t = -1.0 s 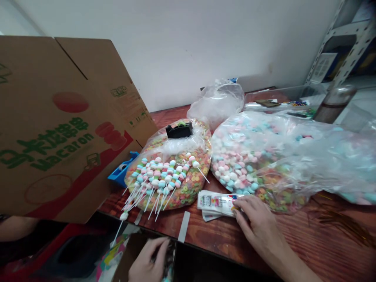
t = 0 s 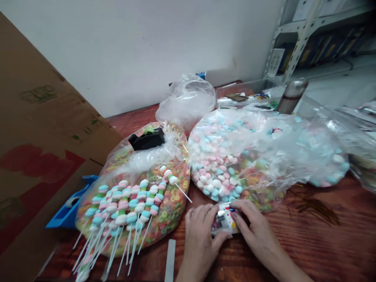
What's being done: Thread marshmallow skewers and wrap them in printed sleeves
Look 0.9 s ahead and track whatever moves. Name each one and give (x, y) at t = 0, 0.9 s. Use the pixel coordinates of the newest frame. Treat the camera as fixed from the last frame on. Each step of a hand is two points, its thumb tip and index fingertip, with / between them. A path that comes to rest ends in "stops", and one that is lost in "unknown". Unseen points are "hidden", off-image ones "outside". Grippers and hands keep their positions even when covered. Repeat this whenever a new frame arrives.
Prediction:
printed clear sleeve: (222, 218) (246, 198)
left hand: (226, 235)/(219, 209) (272, 264)/(268, 243)
right hand: (236, 214)/(229, 206) (270, 200)/(259, 192)

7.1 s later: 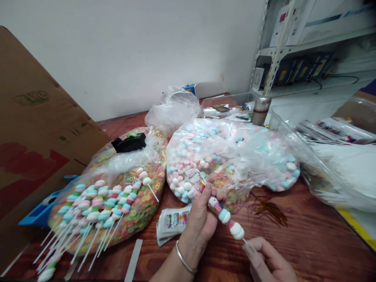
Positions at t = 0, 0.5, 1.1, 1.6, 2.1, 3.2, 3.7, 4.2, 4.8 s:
printed clear sleeve: (203, 189) (212, 193) (211, 194) (210, 197) (208, 198) (207, 197) (210, 199) (213, 202) (222, 205)
left hand: (210, 184)/(211, 182) (214, 186)/(220, 191) (215, 188)/(220, 197) (214, 188)/(224, 202) (211, 186)/(214, 186) (208, 186)/(220, 188) (214, 187)/(216, 197) (217, 190)/(220, 199) (223, 199)/(229, 200)

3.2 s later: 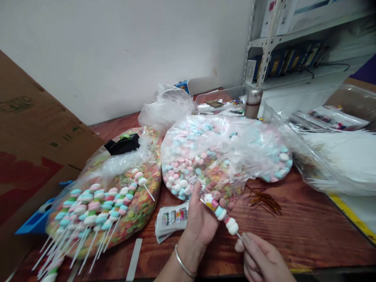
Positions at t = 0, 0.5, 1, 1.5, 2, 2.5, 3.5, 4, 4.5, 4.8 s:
printed clear sleeve: (201, 193) (204, 195) (208, 198) (217, 200) (219, 206) (216, 203) (218, 191) (221, 191) (228, 202) (216, 199)
pastel marshmallow skewer: (220, 211) (220, 213) (220, 214) (222, 208) (222, 210) (220, 208) (218, 191) (221, 191) (227, 201) (216, 198)
left hand: (202, 182)/(214, 184) (208, 183)/(210, 192) (212, 185)/(215, 194) (217, 194)/(223, 195) (217, 194)/(225, 198) (211, 188)/(218, 195) (232, 200)/(233, 201) unknown

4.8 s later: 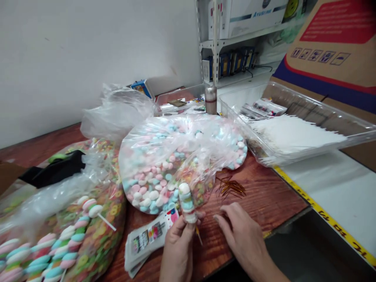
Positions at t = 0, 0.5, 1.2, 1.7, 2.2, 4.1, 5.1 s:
printed clear sleeve: (188, 206) (198, 203) (212, 195) (206, 190) (205, 187) hidden hidden
pastel marshmallow skewer: (188, 204) (199, 202) (212, 195) (206, 190) (205, 187) hidden hidden
gold twist tie: hidden (221, 196) (202, 213) (200, 209) (198, 207) hidden hidden
left hand: (196, 221)/(199, 219) (181, 220)/(189, 210) (199, 211)/(202, 211) (199, 209)/(201, 207) (196, 209)/(201, 206) unknown
right hand: (215, 218)/(218, 223) (225, 212)/(226, 220) (204, 214)/(209, 223) (202, 211)/(201, 215) (202, 211)/(201, 212) (172, 225)/(172, 211) (164, 218)/(161, 213)

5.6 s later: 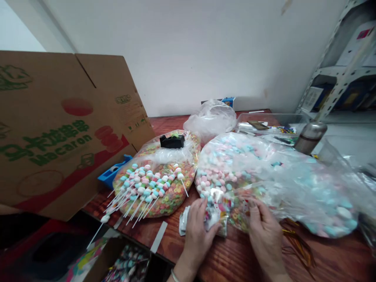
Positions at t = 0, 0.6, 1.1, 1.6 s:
printed clear sleeve: (220, 205) (224, 221) (212, 234) (198, 229)
left hand: (217, 225)/(210, 206) (226, 218)/(226, 216) (205, 231)/(207, 240) (194, 230)/(198, 239)
right hand: (247, 205)/(242, 200) (238, 237)/(235, 232) (247, 257)/(237, 270) (225, 261)/(221, 246)

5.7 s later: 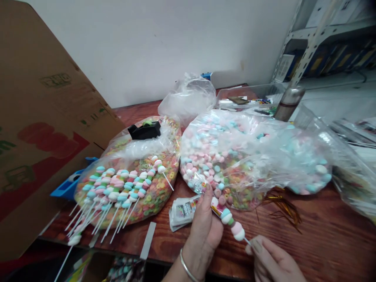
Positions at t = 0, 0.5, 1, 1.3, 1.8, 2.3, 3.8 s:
printed clear sleeve: (208, 197) (209, 192) (211, 193) (214, 192) (213, 194) stops
pastel marshmallow skewer: (226, 216) (223, 212) (222, 208) (222, 204) (222, 210) (224, 203) (222, 203)
left hand: (212, 184)/(214, 186) (212, 181)/(214, 184) (210, 179)/(215, 182) (214, 184)/(221, 188) (209, 182)/(217, 187) (212, 186)/(219, 184) (214, 182)/(222, 192)

